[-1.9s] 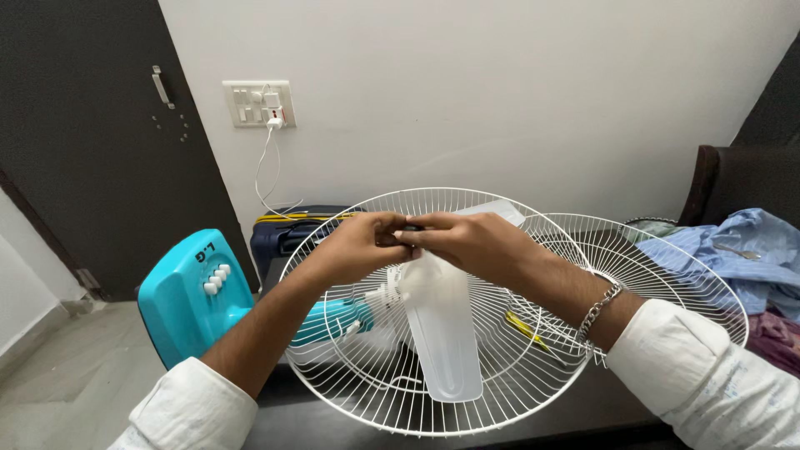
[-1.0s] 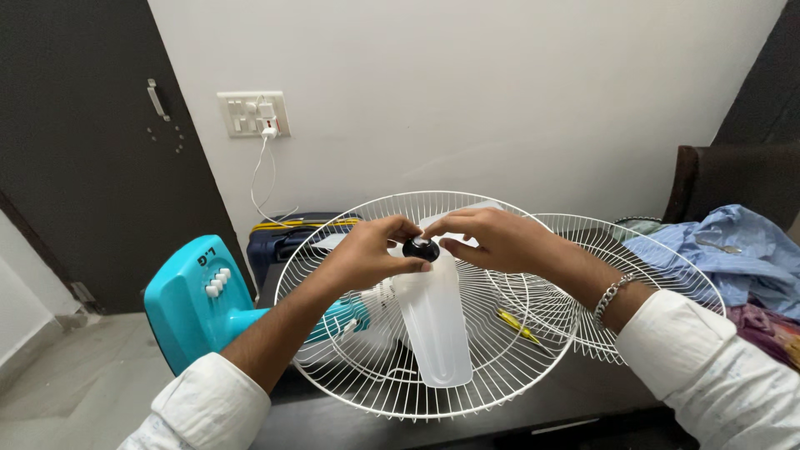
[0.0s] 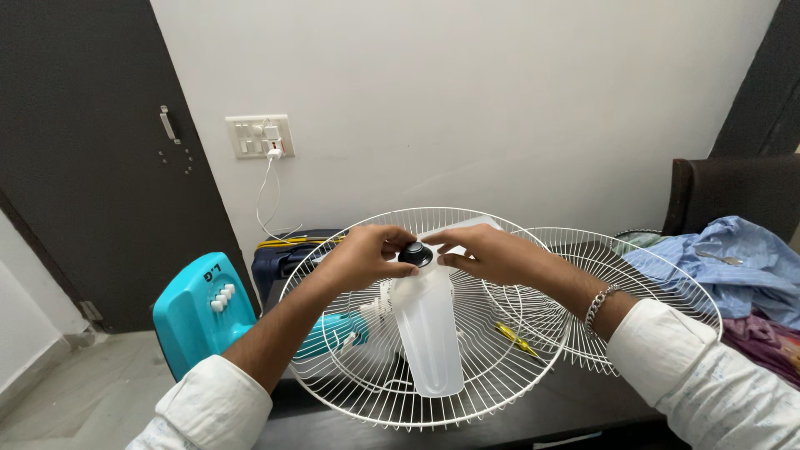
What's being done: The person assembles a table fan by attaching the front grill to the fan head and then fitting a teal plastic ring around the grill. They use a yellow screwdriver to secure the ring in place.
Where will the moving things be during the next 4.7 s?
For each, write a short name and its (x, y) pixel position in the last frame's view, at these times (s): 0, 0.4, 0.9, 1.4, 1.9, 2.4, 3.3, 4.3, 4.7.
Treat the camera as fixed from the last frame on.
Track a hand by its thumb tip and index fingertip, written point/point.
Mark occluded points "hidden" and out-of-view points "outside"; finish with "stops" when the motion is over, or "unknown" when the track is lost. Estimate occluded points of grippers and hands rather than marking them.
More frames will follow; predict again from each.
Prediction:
left hand: (412, 272)/(410, 242) (411, 274)/(418, 245) (429, 270)/(417, 228) (421, 270)/(392, 248) (420, 242)/(395, 227) (432, 248)/(423, 217) (424, 264)/(396, 257) (415, 269)/(429, 253) (429, 272)/(419, 248)
right hand: (438, 262)/(420, 239) (437, 265)/(428, 254) (440, 265)/(435, 231) (442, 264)/(443, 240) (442, 266)/(450, 248) stops

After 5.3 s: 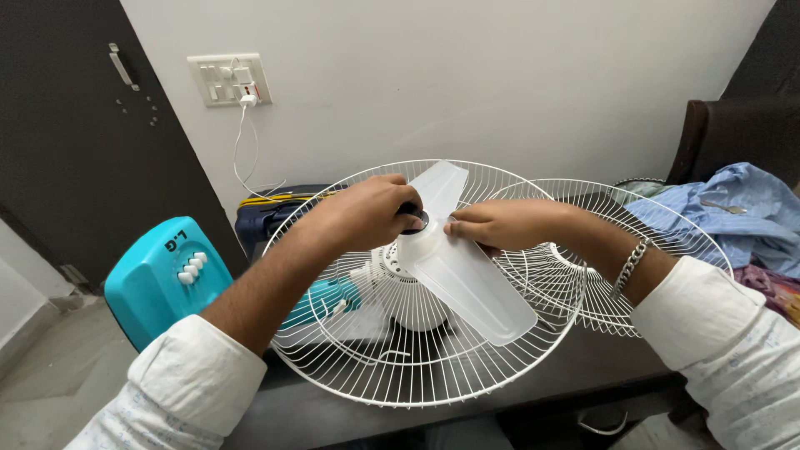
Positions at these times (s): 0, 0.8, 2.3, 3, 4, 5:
black blade cap: (414, 216) (411, 209) (399, 201) stops
teal and white table fan: (364, 281) (364, 281) (364, 281) (364, 281) (359, 263) (358, 257)
left hand: (420, 223)/(416, 215) (423, 220)/(407, 211) (289, 203)/(315, 172) (290, 301)/(281, 268) (298, 304)/(278, 265) (260, 314)/(244, 300)
right hand: (447, 225)/(456, 239) (428, 240)/(446, 258) (513, 383)/(503, 325) (523, 342)/(495, 317) (582, 311)/(605, 283) (598, 323)/(610, 300)

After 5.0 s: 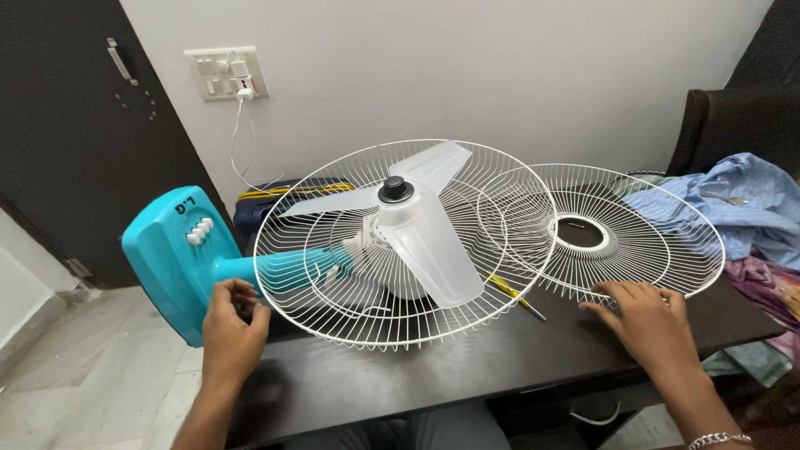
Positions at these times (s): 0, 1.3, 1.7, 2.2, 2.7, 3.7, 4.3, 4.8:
black blade cap: (395, 189) (395, 189) (391, 191) (399, 184) (396, 186) (355, 119) (211, 84) (224, 99)
teal and white table fan: (355, 250) (348, 253) (353, 252) (361, 245) (360, 246) (346, 199) (283, 172) (287, 173)
left hand: (261, 306)/(246, 293) (244, 261)/(272, 253) (255, 260)/(278, 256) (268, 257)/(292, 256) (295, 313)/(257, 262) (313, 255)/(287, 236) (296, 226)/(258, 217) (311, 214)/(251, 207)
right hand: (588, 312)/(601, 289) (428, 288)/(435, 258) (397, 265)/(405, 235) (403, 258)/(413, 227) (409, 273)/(419, 241) (395, 224)/(400, 183) (343, 265)/(356, 217) (312, 326)/(320, 279)

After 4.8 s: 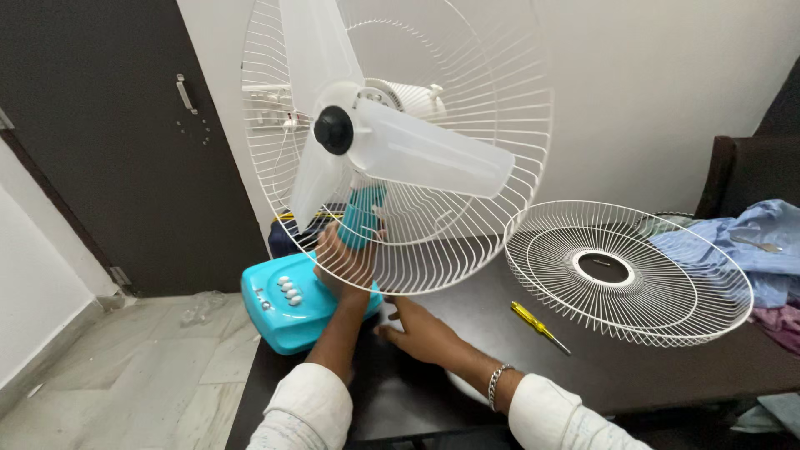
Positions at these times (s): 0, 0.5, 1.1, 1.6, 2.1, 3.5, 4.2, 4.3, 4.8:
black blade cap: (334, 130) (264, 146) (268, 165) (282, 167) (289, 170) (308, 166) stops
teal and white table fan: (366, 194) (340, 188) (346, 189) (355, 192) (344, 194) (334, 183) stops
left hand: (384, 231)/(334, 222) (377, 224)/(328, 222) (378, 240)/(334, 227) (370, 271)/(354, 239) (367, 258)/(342, 235) (386, 300)/(374, 279) (536, 285)/(545, 267) (539, 296)/(544, 286) (543, 312)/(555, 303)
right hand: (380, 332)/(386, 290) (401, 290)/(407, 262) (392, 307)/(395, 279) (347, 362)/(371, 292) (364, 342)/(367, 281) (452, 332)/(444, 314) (639, 357)/(641, 352) (667, 366)/(669, 362) (695, 322)/(694, 318)

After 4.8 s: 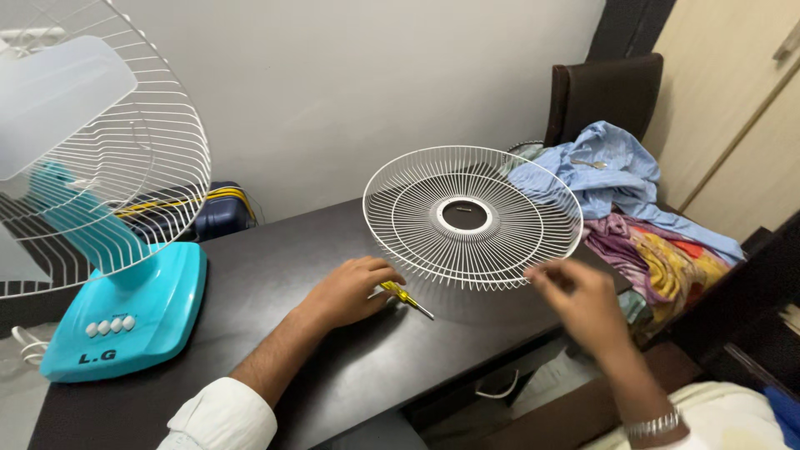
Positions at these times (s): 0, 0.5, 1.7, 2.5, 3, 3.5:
white wire front grill: (466, 216) (466, 216) (466, 216) (466, 216) (429, 240) (328, 293)
yellow screwdriver: (405, 297) (405, 297) (400, 289) (474, 301) (576, 274) (474, 241)
left hand: (389, 297)/(400, 284) (348, 272)/(346, 260) (388, 292)/(397, 270) (441, 308)/(437, 265) (350, 303)/(344, 290) (203, 391)/(205, 375)
right hand: (532, 277)/(533, 270) (470, 200)/(469, 194) (460, 200)/(468, 199) (498, 283)/(499, 284) (571, 245)/(581, 249) (476, 242)/(492, 240)

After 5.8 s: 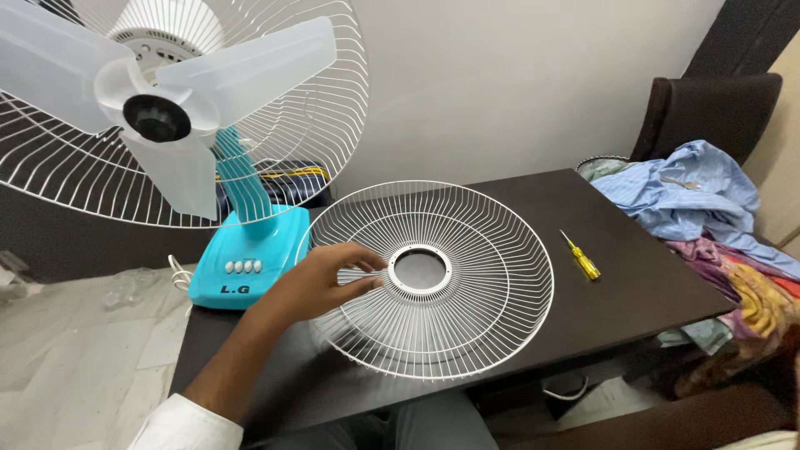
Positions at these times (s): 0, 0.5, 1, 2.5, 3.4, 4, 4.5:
teal plastic ring strip: hidden (551, 81) (356, 222) (517, 99) (464, 182) (464, 170) (458, 137)
left hand: (382, 285)/(385, 266) (391, 235)/(386, 211) (371, 240)/(371, 231) (324, 222)/(331, 205) (374, 239)/(350, 211) (366, 293)/(359, 268) (337, 311)/(350, 298)

